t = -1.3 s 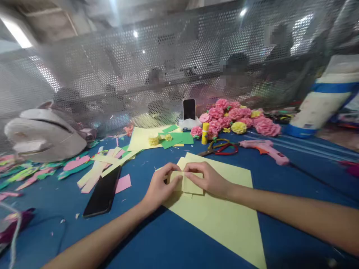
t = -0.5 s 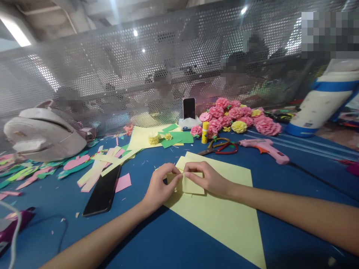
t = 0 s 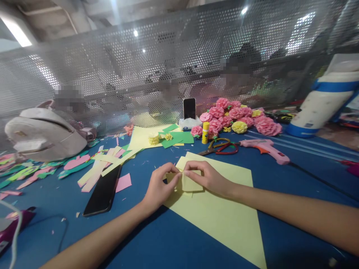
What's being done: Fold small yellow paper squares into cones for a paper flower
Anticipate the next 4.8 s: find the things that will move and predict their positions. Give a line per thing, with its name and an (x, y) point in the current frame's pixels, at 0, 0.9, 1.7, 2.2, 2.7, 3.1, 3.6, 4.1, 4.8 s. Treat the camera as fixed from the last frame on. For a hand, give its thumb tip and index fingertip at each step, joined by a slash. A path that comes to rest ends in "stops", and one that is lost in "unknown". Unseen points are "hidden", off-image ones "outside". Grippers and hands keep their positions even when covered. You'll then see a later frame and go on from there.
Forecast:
folded yellow paper strip: (188, 182) (180, 167) (186, 166) (190, 163) (182, 168) (175, 162) stops
left hand: (182, 172)/(179, 173) (173, 167)/(172, 164) (171, 168)/(177, 164) (180, 179)/(185, 179) (175, 167)/(176, 167) (167, 160)/(169, 158) (162, 158)/(162, 156) (164, 159)/(164, 157) (169, 161)/(170, 158)
right hand: (184, 171)/(188, 178) (185, 164)/(191, 167) (192, 162)/(186, 151) (194, 157)/(192, 148) (186, 169)/(183, 157) (187, 160)/(191, 164) stops

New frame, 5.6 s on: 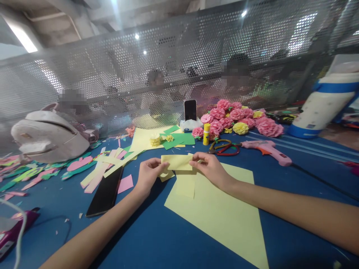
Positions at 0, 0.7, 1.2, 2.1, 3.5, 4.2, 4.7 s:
folded yellow paper strip: (177, 162) (178, 161) (191, 179) (200, 167) (191, 171) (192, 176) (196, 180)
left hand: (165, 161)/(165, 159) (164, 159)/(163, 156) (178, 168)/(177, 165) (176, 160)/(177, 166) (179, 163)/(176, 170) (185, 173)/(189, 153) (197, 194)/(197, 158)
right hand: (188, 160)/(193, 163) (189, 159)/(194, 163) (181, 170)/(182, 168) (191, 147)/(194, 153) (196, 138)/(200, 144) (186, 171)/(190, 166) (186, 170)/(187, 170)

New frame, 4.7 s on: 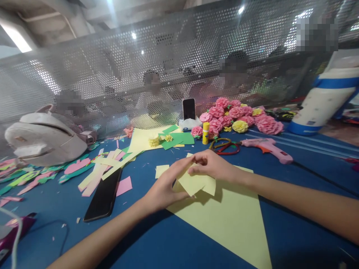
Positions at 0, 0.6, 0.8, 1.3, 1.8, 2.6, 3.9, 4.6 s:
folded yellow paper strip: (196, 182) (186, 173) (187, 170) (192, 187) (192, 187) (190, 187) (186, 184) (184, 184)
left hand: (197, 196)/(197, 159) (175, 163)/(176, 164) (174, 165)/(171, 149) (184, 174)/(185, 178) (185, 175)/(181, 182) (183, 174)/(179, 182) (180, 173)/(177, 178) (178, 175)/(177, 173)
right hand: (186, 171)/(186, 171) (185, 168)/(190, 172) (186, 165)/(192, 172) (186, 176)/(192, 182) (188, 175)/(196, 184) (186, 173)/(194, 180) stops

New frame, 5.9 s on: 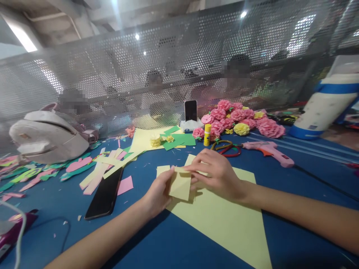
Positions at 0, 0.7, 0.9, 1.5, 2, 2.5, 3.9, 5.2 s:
folded yellow paper strip: (180, 184) (184, 188) (182, 179) (180, 177) (185, 177) (186, 176) (182, 176) (177, 169)
left hand: (179, 164)/(190, 171) (192, 186)/(182, 155) (187, 178)/(183, 161) (178, 170)/(178, 172) (183, 173)/(183, 175) (185, 176)/(185, 179) (180, 174)/(180, 173) (175, 168)/(175, 167)
right hand: (191, 170)/(186, 170) (184, 179)/(183, 180) (183, 176)/(186, 178) (185, 182)/(184, 178) (185, 182)/(189, 176) (185, 181)/(191, 176) (185, 173)/(198, 181) (185, 189)/(181, 184)

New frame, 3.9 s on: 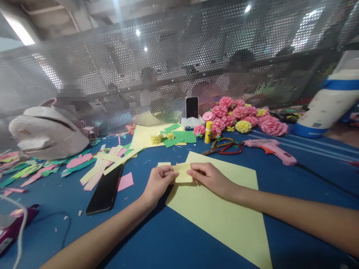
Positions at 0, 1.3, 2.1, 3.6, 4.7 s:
folded yellow paper strip: (183, 173) (178, 167) (182, 174) (184, 172) (186, 176)
left hand: (180, 171)/(181, 170) (176, 165)/(176, 165) (189, 177)/(184, 180) (179, 170)/(178, 167) (179, 170)/(179, 168)
right hand: (186, 171)/(199, 179) (186, 186)/(182, 181) (190, 171)/(189, 173) (186, 173)/(187, 174) (188, 168)/(195, 173)

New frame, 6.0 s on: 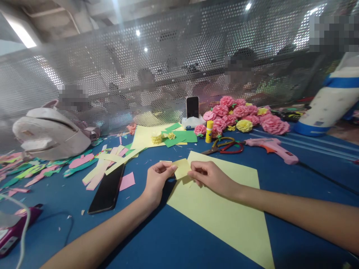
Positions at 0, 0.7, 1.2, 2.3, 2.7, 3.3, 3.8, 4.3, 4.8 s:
folded yellow paper strip: (182, 168) (191, 179) (187, 176) (191, 190) (192, 190) (188, 182) (185, 172) (185, 171) (183, 165)
left hand: (175, 164)/(175, 162) (184, 171)/(184, 170) (182, 170)/(182, 168) (187, 182)/(186, 188) (186, 184)/(187, 189) (181, 172)/(178, 176) (176, 168)/(176, 169) stops
right hand: (186, 172)/(199, 180) (190, 165)/(207, 185) (191, 167)/(190, 170) (189, 180)/(197, 188) (189, 180)/(195, 188) (186, 171)/(192, 177) (188, 169)/(192, 171) (188, 168)/(194, 171) (190, 167)/(193, 165)

